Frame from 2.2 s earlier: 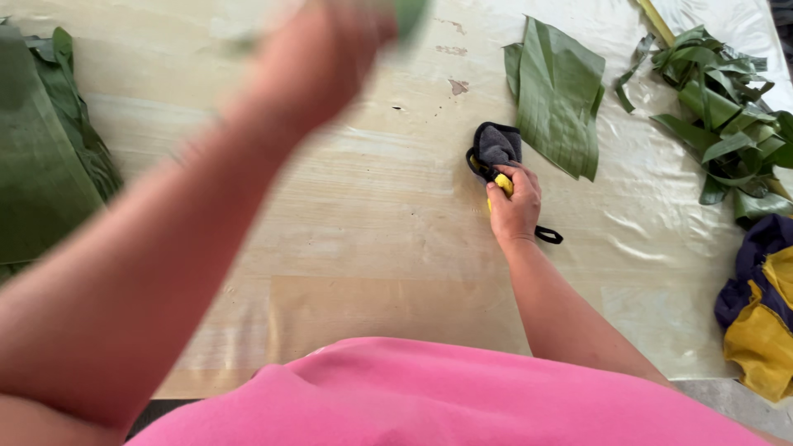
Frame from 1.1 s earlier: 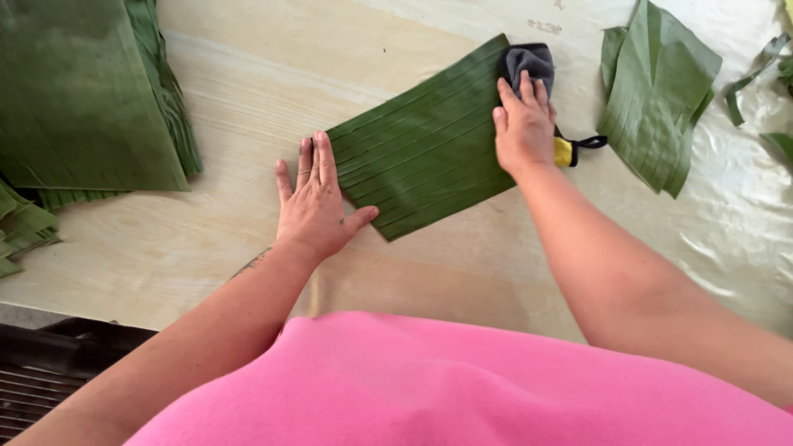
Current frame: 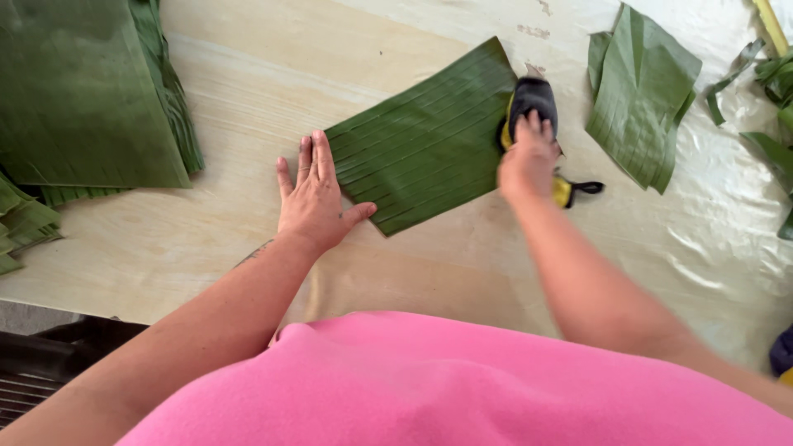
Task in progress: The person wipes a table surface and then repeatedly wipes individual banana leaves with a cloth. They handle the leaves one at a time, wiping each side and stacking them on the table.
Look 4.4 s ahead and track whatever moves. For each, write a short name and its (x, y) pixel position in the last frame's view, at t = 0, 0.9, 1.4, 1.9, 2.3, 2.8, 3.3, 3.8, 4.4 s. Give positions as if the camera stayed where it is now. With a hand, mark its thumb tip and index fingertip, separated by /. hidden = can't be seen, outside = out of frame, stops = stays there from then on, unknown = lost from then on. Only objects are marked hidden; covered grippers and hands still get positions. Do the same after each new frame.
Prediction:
grey and yellow cloth: (533, 124) (430, 231) (533, 262) (533, 262) (533, 262) (533, 262) (533, 262) (533, 262) (518, 252)
large rectangular banana leaf: (419, 142) (442, 154) (496, 141) (771, 18) (620, 79) (681, 56) (664, 75) (657, 103) (657, 103)
tapered dark banana leaf: (77, 89) (77, 89) (77, 89) (77, 89) (77, 89) (77, 89) (77, 89) (74, 95) (117, 89)
left hand: (374, 211)/(317, 134) (355, 186)/(319, 137) (464, 145)/(450, 137) (463, 154)/(461, 146) (447, 164)/(444, 158) (426, 157)/(426, 150) (396, 175)/(393, 164) (218, 204)/(156, 155) (239, 135)/(254, 141)
right hand: (515, 142)/(523, 108) (453, 265)/(428, 233) (437, 221)/(469, 161) outside (631, 146)/(609, 140) (700, 83)/(709, 74) (662, 104)/(652, 106) (511, 229)/(538, 193) (490, 266)/(500, 227)

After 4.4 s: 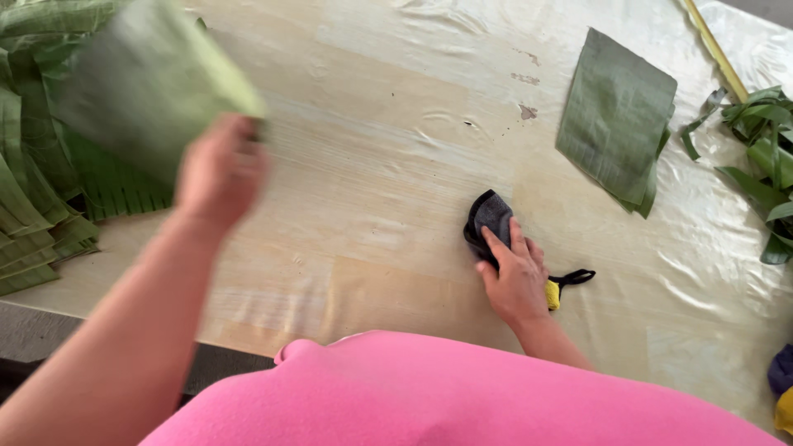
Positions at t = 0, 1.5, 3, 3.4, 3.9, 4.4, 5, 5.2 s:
grey and yellow cloth: (498, 235) (424, 139) (536, 154) (386, 146) (489, 116) (467, 114) (538, 195) (538, 195)
tapered dark banana leaf: (159, 89) (390, 203) (405, 162) (394, 163) (394, 163) (394, 163) (412, 157) (421, 141)
left hand: (251, 143)/(263, 150) (373, 302)/(382, 242) (388, 250)/(394, 218) (354, 249)/(342, 202) (341, 251)/(341, 199) (330, 237)/(328, 197) (340, 174)/(338, 176) (395, 122)/(399, 130)
right hand: (479, 270)/(487, 233) (450, 156)/(433, 137) (528, 182)/(525, 155) (383, 191)/(372, 160) (486, 107)/(470, 109) (461, 113)/(454, 103) (362, 228)/(374, 173) (433, 150)/(431, 136)

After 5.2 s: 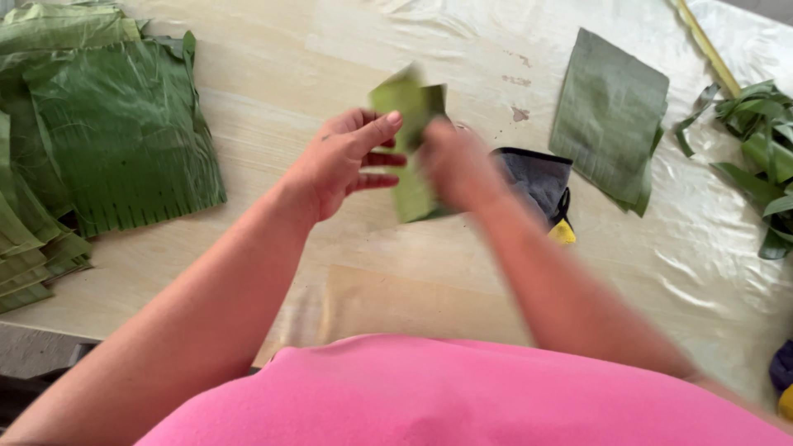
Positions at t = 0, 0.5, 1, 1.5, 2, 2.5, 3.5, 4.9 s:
grey and yellow cloth: (537, 188) (537, 188) (537, 188) (523, 181) (524, 186) (501, 156) (336, 200) (540, 178)
tapered dark banana leaf: (411, 142) (707, 39) (621, 119) (614, 131) stops
wrinkled green banana leaf: (126, 136) (126, 136) (126, 136) (116, 119) (143, 124) (395, 194) stops
left hand: (386, 124)/(391, 131) (392, 187)/(393, 191) (353, 188)/(349, 180) (224, 208)/(176, 170) (264, 181)/(260, 173) (379, 306)/(390, 258) (355, 326)/(366, 270) (391, 284)/(398, 237)
right hand: (426, 149)/(425, 136) (694, 80)/(690, 78) (607, 161)/(594, 158) (489, 204)/(522, 173) (498, 208)/(521, 180) (507, 180)/(505, 163) (362, 231)/(354, 197) (550, 167)/(541, 168)

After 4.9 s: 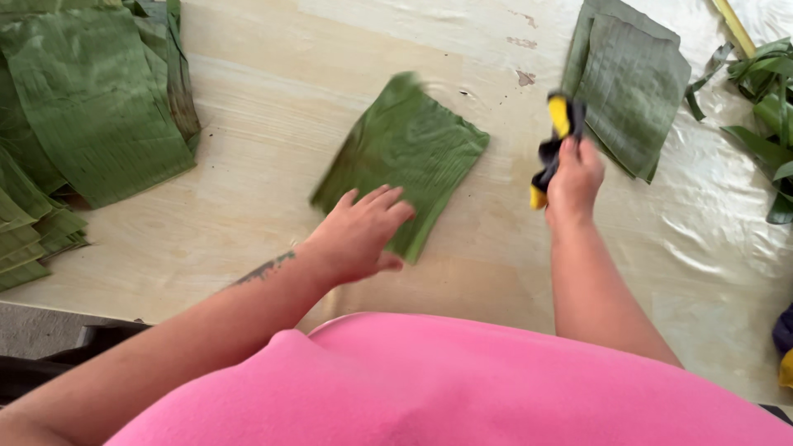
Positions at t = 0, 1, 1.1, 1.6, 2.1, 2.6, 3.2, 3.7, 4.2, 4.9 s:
grey and yellow cloth: (558, 146) (445, 80) (357, 152) (427, 56) (488, 98) (406, 159) (555, 186) stops
wrinkled green banana leaf: (403, 164) (398, 169) (398, 169) (398, 169) (398, 169) (398, 169) (412, 179) (433, 151) (397, 167) (571, 132)
left hand: (403, 257)/(410, 210) (356, 291)/(364, 226) (357, 288)/(365, 224) (353, 294)/(363, 228) (352, 287)/(365, 224) (353, 281)/(366, 224) (352, 197)/(334, 164) (390, 178)/(393, 171) (337, 179)/(342, 191) (300, 169)/(314, 175)
right hand: (567, 139)/(557, 140) (467, 90)/(459, 103) (387, 171)/(379, 172) (445, 64)/(433, 61) (499, 118)/(488, 101) (431, 192)/(413, 169) (453, 236)/(443, 247) (464, 203)/(440, 204) (431, 217)/(414, 220) (662, 125)/(686, 129)

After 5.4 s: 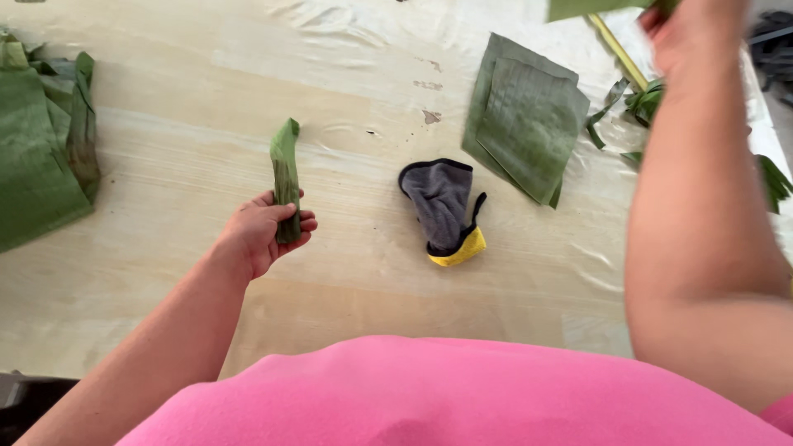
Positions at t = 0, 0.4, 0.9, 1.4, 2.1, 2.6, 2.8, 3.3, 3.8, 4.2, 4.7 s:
grey and yellow cloth: (442, 211) (442, 211) (442, 211) (442, 211) (452, 193) (440, 196) (433, 199) (336, 173) (342, 196) (290, 234) (438, 207)
wrinkled green banana leaf: (504, 125) (524, 113) (531, 111) stops
narrow brownish banana leaf strip: (286, 183) (341, 174) (486, 193) hidden hidden hidden hidden hidden hidden hidden hidden
small rectangular banana leaf: (27, 161) (27, 161) (27, 161) (27, 161) (44, 154) (191, 115) (305, 110) (344, 237) (355, 226) stops
left hand: (289, 204)/(300, 194) (345, 180)/(350, 167) (491, 201)/(494, 196) (343, 221)/(340, 205) (95, 226)/(8, 213) (230, 137)/(194, 91) (293, 147)/(279, 100) (301, 267)/(289, 221) (312, 273)/(287, 218) stops

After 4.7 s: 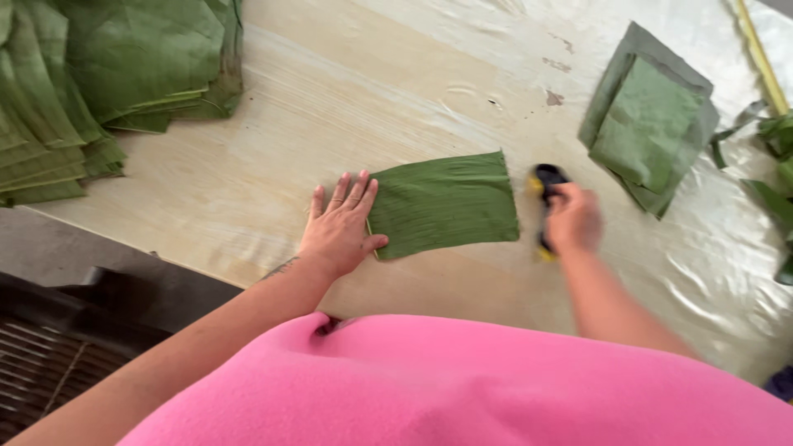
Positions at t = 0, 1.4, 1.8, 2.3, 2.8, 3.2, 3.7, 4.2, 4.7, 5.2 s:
grey and yellow cloth: (548, 204) (435, 171) (573, 226) (560, 237) (569, 235) (486, 190) (533, 151) (502, 142) (536, 189) (576, 219)
small rectangular banana leaf: (442, 204) (442, 204) (449, 204) (445, 183) (475, 154) (428, 185) stops
left hand: (387, 241)/(373, 179) (384, 242)/(373, 182) (380, 223)/(366, 171) (409, 137)/(407, 118) (421, 212)/(429, 198) (381, 254)/(384, 205) (367, 257)/(374, 210) (367, 256)/(375, 210) (367, 223)/(365, 196) (359, 185)/(355, 171)
right hand: (544, 191)/(546, 181) (437, 179)/(432, 177) (576, 205)/(575, 191) (560, 226)/(565, 206) (548, 232)/(568, 213) (475, 176)/(475, 155) (515, 125)/(511, 131) (490, 126)/(488, 126) (537, 170)/(538, 158) (440, 223)/(445, 199)

